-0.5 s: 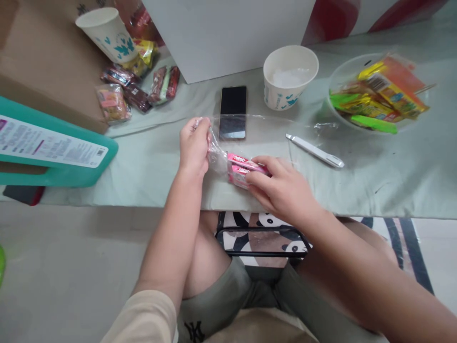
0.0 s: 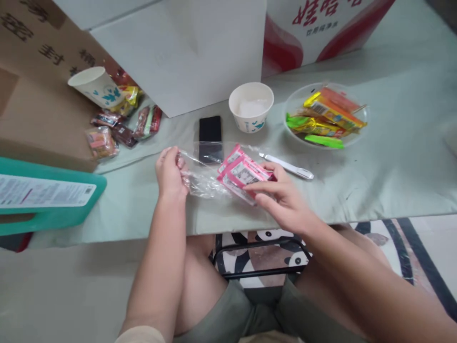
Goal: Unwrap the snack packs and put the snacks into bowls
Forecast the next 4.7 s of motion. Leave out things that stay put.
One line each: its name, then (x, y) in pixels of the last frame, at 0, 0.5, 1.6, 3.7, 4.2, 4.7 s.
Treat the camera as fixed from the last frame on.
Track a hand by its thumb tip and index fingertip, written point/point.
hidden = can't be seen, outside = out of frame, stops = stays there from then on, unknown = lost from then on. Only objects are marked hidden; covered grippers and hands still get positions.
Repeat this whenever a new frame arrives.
pink wafer packs: (243, 173) (392, 82) (353, 95) stops
clear plastic wrap: (207, 173) (235, 172) (256, 180) (263, 193) (264, 169) (247, 181)
left hand: (181, 145)/(176, 156) (196, 148)/(186, 158) (219, 149)/(212, 156) (236, 179)/(229, 149) (217, 164)/(207, 145) (224, 155)/(223, 157)
right hand: (255, 195)/(243, 192) (366, 138)/(396, 96) (358, 105)/(366, 93) (296, 159)/(296, 159) (336, 141)/(338, 145) (302, 166)/(318, 122)

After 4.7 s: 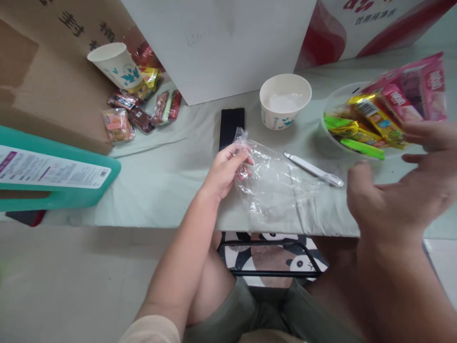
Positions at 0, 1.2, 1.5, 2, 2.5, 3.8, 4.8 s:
clear plastic wrap: (273, 181) (275, 198) (274, 189) (280, 184) (283, 176) (265, 155) (270, 166)
left hand: (251, 151)/(249, 153) (270, 160)/(280, 171) (255, 149)/(263, 162) (257, 154)/(258, 161) (253, 153)/(255, 159) (235, 138)/(232, 147) (229, 146)/(226, 147)
right hand: (347, 172)/(384, 125) (291, 171)/(284, 173) (296, 164)/(296, 161) (299, 168)/(288, 175) (313, 161)/(300, 170) (294, 179)/(292, 173) (332, 160)/(322, 158)

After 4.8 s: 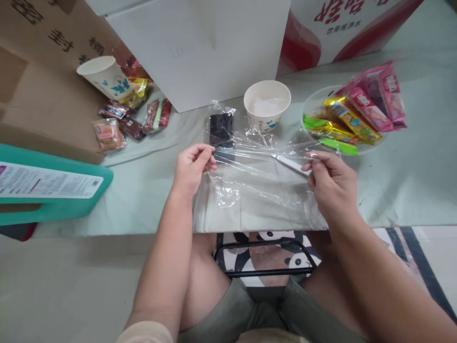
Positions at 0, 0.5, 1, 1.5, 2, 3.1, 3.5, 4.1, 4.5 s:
clear plastic wrap: (256, 167) (262, 173) (259, 178) (237, 189) (234, 179) (260, 192) (258, 194) (263, 191) (261, 187)
left hand: (216, 150)/(214, 151) (215, 158)/(210, 158) (201, 145)/(205, 163) (204, 173)/(203, 155) (206, 163)/(206, 148) (249, 176)/(243, 180) (255, 180)/(247, 169) (252, 177)/(250, 172) (233, 164)/(241, 174)
right hand: (311, 158)/(304, 157) (317, 160)/(323, 165) (315, 172)/(324, 182) (304, 180)/(302, 163) (259, 204)/(256, 205) (277, 173)/(278, 164) (270, 180)/(277, 182) (276, 173)/(272, 174) (291, 171)/(290, 178)

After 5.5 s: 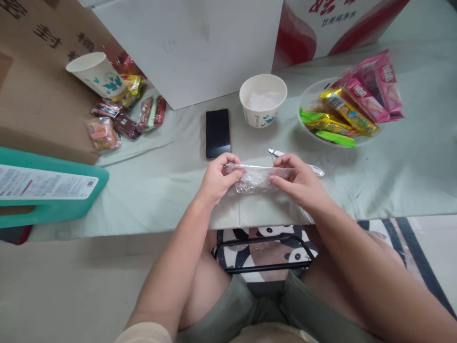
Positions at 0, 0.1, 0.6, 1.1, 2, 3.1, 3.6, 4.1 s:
clear plastic wrap: (255, 178) (255, 179) (267, 173) (265, 180) (269, 185) hidden (290, 87) hidden
left hand: (246, 172)/(236, 166) (247, 172)/(237, 166) (261, 180)/(254, 180) (262, 177)/(255, 172) (260, 183)/(256, 178) (209, 163)/(194, 181) (189, 167)/(176, 183) (198, 162)/(184, 181)
right hand: (268, 178)/(274, 172) (268, 179)/(275, 176) (269, 173)/(281, 149) (265, 178)/(267, 175) (265, 181)/(267, 166) unknown

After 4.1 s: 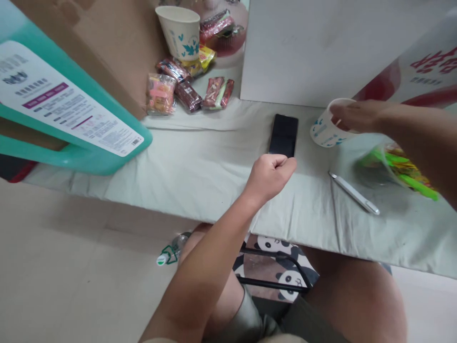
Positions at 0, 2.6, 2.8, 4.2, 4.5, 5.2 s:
pink wafer packs: (418, 143) (418, 143) (418, 143) outside outside hidden
wide white paper bowl: (331, 126) hidden outside outside outside hidden
clear bowl of snacks: (403, 170) outside outside outside outside hidden
right hand: (334, 107)/(336, 122) outside/(446, 163) outside outside outside (293, 174)/(297, 167)

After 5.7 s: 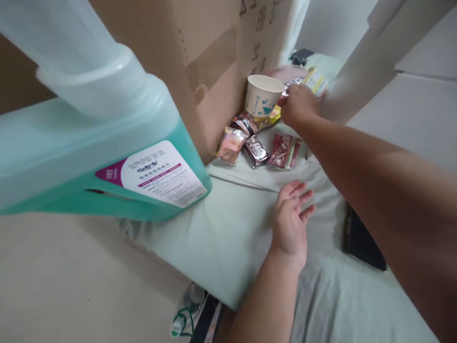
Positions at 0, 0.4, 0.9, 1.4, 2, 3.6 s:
pink translucent bowl: (294, 84) (292, 86) (293, 85) (313, 5) (293, 183) hidden
wrapped yellow snack pack: (316, 82) (313, 82) (319, 73) outside (340, 161) (317, 229)
wrapped red and green snack pack: hidden hidden hidden hidden (299, 182) (358, 208)
wrapped long red and green snack sticks: (291, 86) (294, 87) (291, 84) (310, 3) (275, 169) (251, 173)
left hand: (297, 196)/(299, 183) (286, 192)/(296, 181) (283, 197)/(293, 184) (282, 196)/(291, 188) outside (433, 324)/outside
right hand: (289, 91)/(286, 113) (287, 101)/(292, 119) (289, 96)/(298, 108) (318, 51)/(313, 59) (358, 243)/(381, 274) unknown

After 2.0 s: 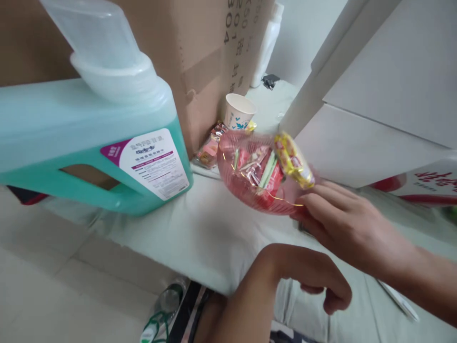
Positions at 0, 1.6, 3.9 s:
pink translucent bowl: (261, 173) hidden (379, 233)
wrapped yellow snack pack: (293, 160) (280, 214) (280, 214)
wrapped red and green snack pack: (267, 177) (306, 195) hidden
wrapped long red and green snack sticks: (248, 166) (229, 171) (229, 171)
left hand: (341, 309)/(330, 309) (347, 266)/(347, 280) (256, 125)/(262, 120)

